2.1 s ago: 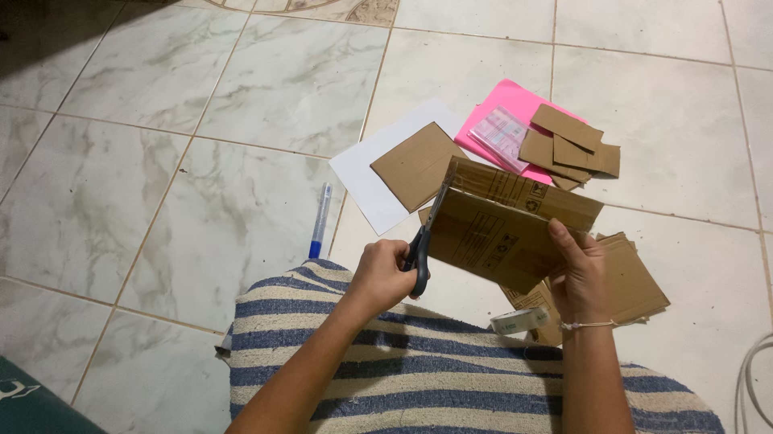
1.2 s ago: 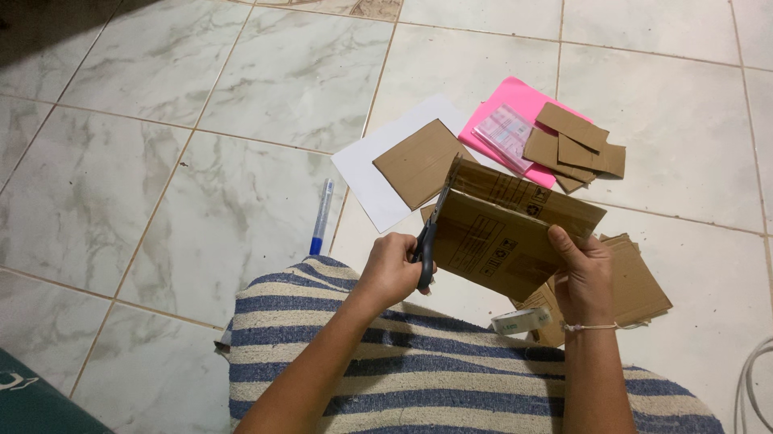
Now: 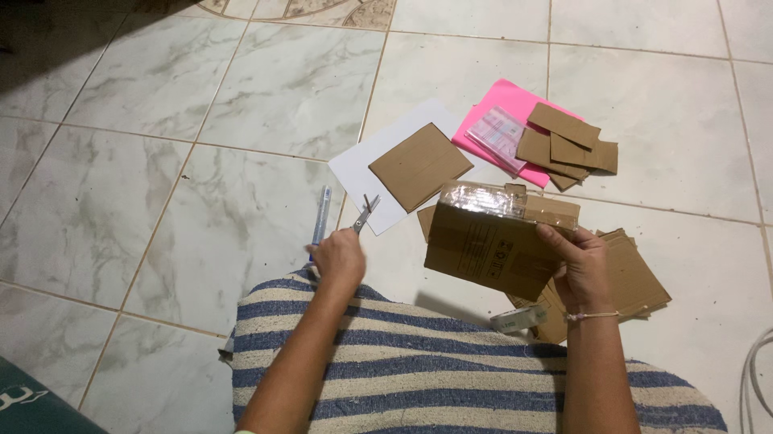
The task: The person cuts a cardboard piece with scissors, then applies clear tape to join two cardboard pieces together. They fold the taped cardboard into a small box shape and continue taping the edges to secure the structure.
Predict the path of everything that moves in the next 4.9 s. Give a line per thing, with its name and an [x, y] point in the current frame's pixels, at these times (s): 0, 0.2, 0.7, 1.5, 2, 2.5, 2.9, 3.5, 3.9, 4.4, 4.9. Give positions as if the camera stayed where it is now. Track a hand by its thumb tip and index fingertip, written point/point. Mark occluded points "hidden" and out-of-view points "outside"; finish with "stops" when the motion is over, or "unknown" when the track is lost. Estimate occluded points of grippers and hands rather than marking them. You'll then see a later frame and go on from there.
taped printed cardboard panel: [499, 240] [491, 246] [486, 233] [494, 221] [483, 220] [451, 242] [454, 236] [459, 234] [470, 244] stops
narrow cardboard strip: [516, 189] [516, 189] [516, 189] [516, 189] [516, 189] [516, 189] [516, 189] [513, 217] [564, 189] [433, 241] [399, 234]
left hand: [358, 239]/[353, 251] [405, 233]/[423, 269] [423, 228]/[426, 233] [446, 232]/[446, 210] [433, 225]/[432, 213] [418, 252]/[401, 228] [417, 257]/[394, 229] [417, 262]/[403, 240] [404, 248]/[390, 236] [428, 250]/[429, 252] [395, 247]/[391, 248]
right hand: [545, 230]/[546, 227] [546, 244]/[544, 230] [588, 208]/[530, 195] [522, 225]/[514, 223] [518, 223]/[510, 221] [502, 236]/[479, 247] [517, 236]/[499, 246] [502, 262]/[524, 266] [552, 230]/[545, 232] [460, 285]/[455, 285] [505, 323]/[518, 290]

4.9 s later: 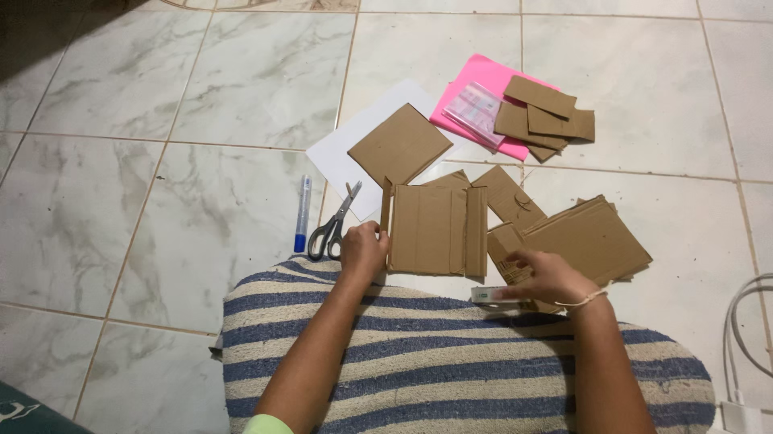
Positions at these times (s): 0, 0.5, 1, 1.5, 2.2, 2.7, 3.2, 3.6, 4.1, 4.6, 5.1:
narrow cardboard strip: [385, 217] [380, 216] [406, 220] stops
roll of clear tape: [495, 295] [498, 263] [489, 238] [496, 223] [493, 230] [497, 234] [499, 232] [501, 233] [502, 231] [488, 231] [483, 224]
left hand: [384, 233]/[381, 233] [375, 222]/[371, 222] [460, 234]/[461, 222] [468, 229]/[473, 230] [481, 222]/[485, 238] [492, 227]/[491, 237] [493, 229]/[491, 238] [493, 228]/[495, 234] [495, 224]/[494, 233] [464, 206]/[461, 238] [459, 205]/[460, 199]
right hand: [497, 299]/[509, 265] [509, 280]/[506, 263] [515, 225]/[495, 238] [529, 215]/[503, 215] [506, 225]/[504, 217] [511, 218]/[512, 209] [521, 211]/[515, 205] [522, 212]/[516, 206] [526, 210]/[521, 204] [506, 222]/[512, 214] [480, 243]/[488, 230]

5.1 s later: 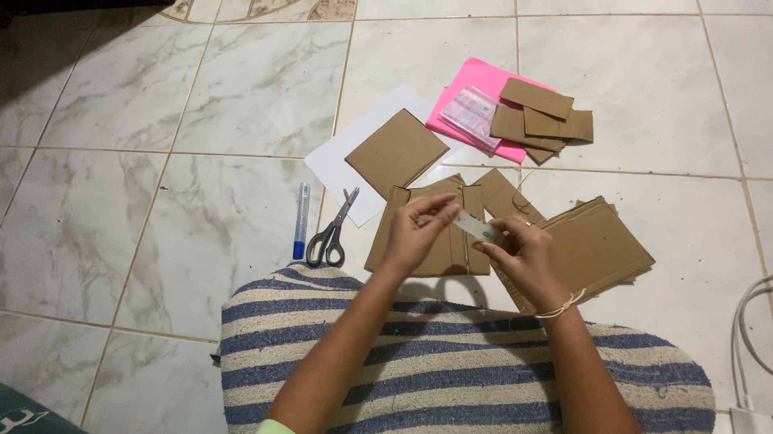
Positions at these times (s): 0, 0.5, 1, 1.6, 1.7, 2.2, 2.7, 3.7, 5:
taped printed cardboard panel: [447, 247] [447, 247] [447, 247] [447, 247] [447, 247] [447, 247] [447, 247] [454, 228] [438, 232]
narrow cardboard strip: [384, 229] [384, 229] [384, 229] [384, 229] [384, 229] [384, 229] [360, 216] [353, 225] [353, 225]
roll of clear tape: [478, 228] [475, 226] [473, 220] [475, 230] [476, 229] [514, 212] [520, 217] [538, 207] [544, 210]
left hand: [454, 209]/[455, 203] [456, 209]/[452, 213] [439, 214]/[439, 216] [459, 212]/[441, 217] [457, 211]/[445, 214] [376, 227]/[371, 235] [365, 237]/[339, 228] [432, 232]/[399, 198] [431, 194]/[420, 199]
right hand: [477, 247]/[484, 234] [468, 243]/[482, 230] [466, 238]/[483, 230] [472, 245]/[484, 229] [472, 243]/[485, 230] [503, 222]/[524, 217] [506, 228]/[531, 221] [521, 215]/[545, 213] [528, 216]/[549, 214]

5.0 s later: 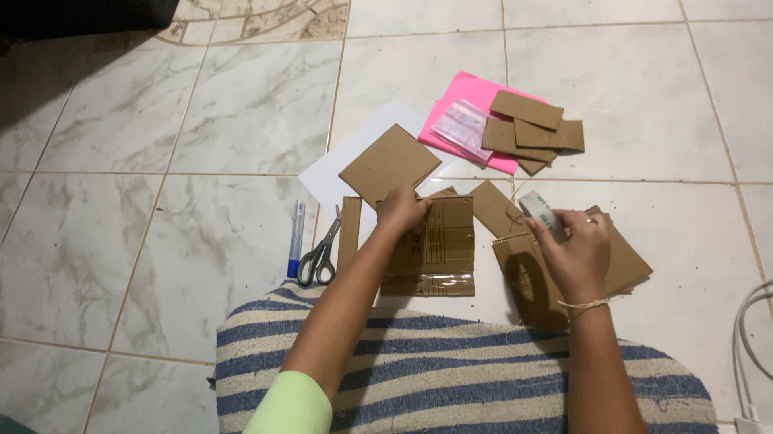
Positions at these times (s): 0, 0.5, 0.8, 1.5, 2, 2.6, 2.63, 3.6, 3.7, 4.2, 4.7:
taped printed cardboard panel: [431, 245] [423, 263] stops
roll of clear tape: [542, 217] [501, 217] [486, 228] [483, 231] [482, 223] [481, 222] [481, 222] [478, 229] [477, 228] [479, 228] [470, 243]
left hand: [428, 203]/[417, 208] [455, 209]/[450, 196] [490, 241]/[466, 201] [482, 238]/[467, 210] [478, 232]/[462, 218] [481, 232]/[461, 215] [482, 233]/[463, 218] [462, 211]/[463, 209] [460, 209]/[460, 212] [460, 216]/[459, 222] [446, 220]/[444, 218]
right hand: [525, 223]/[547, 221] [498, 237]/[511, 225] [482, 242]/[492, 234] [474, 247]/[488, 244] [474, 245]/[487, 238] [477, 247]/[484, 240] [477, 247]/[484, 239] [460, 250]/[479, 243] [461, 250]/[479, 243] [465, 244]/[483, 240] [459, 256]/[478, 253]

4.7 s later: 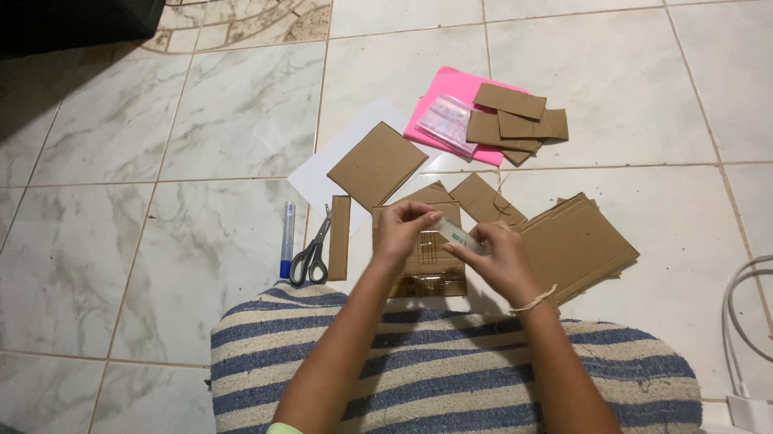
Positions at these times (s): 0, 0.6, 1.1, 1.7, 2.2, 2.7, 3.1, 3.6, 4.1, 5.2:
roll of clear tape: [459, 236] [485, 237] [491, 211] [494, 207] [495, 206] [488, 219] [454, 235] [421, 267] [441, 251] [441, 251]
left hand: [435, 215]/[434, 213] [369, 199]/[364, 198] [372, 208]/[361, 200] [369, 207]/[358, 204] [373, 209]/[358, 206] [361, 193]/[344, 186] [375, 152]/[356, 134] [412, 173]/[419, 168] [430, 182]/[427, 179] [317, 265]/[315, 260]
right hand: [449, 249]/[468, 246] [458, 236]/[482, 238] [475, 213]/[492, 214] [474, 210]/[496, 205] [476, 207]/[497, 204] [487, 219]/[494, 221] [461, 244]/[461, 244] [442, 229]/[450, 212] [435, 194]/[438, 176] [464, 173]/[469, 165]

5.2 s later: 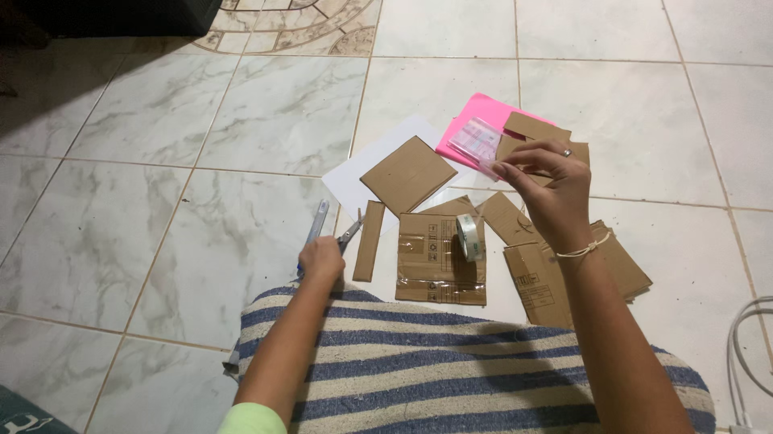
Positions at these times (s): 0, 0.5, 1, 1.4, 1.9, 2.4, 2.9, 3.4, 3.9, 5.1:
black-handled scissors: [341, 241] [341, 217] [360, 224] [337, 198] [366, 209] [425, 175] [437, 182] [435, 175] [434, 177] [432, 164]
left hand: [333, 256]/[331, 251] [344, 246]/[321, 242] [346, 238]/[341, 236] [337, 235]/[331, 227] [358, 234]/[343, 225] [388, 195]/[386, 183] [402, 182]/[397, 181] [392, 184]/[391, 181] [399, 201]/[394, 184] [401, 196]/[394, 180]
right hand: [498, 165]/[502, 159] [509, 162]/[509, 159] [514, 160]/[515, 156] [513, 162]/[514, 158] [512, 162]/[511, 160] [499, 180]/[497, 179] [503, 173]/[500, 171] [507, 169]/[505, 170] [504, 171]/[501, 170] [496, 175]/[493, 171]

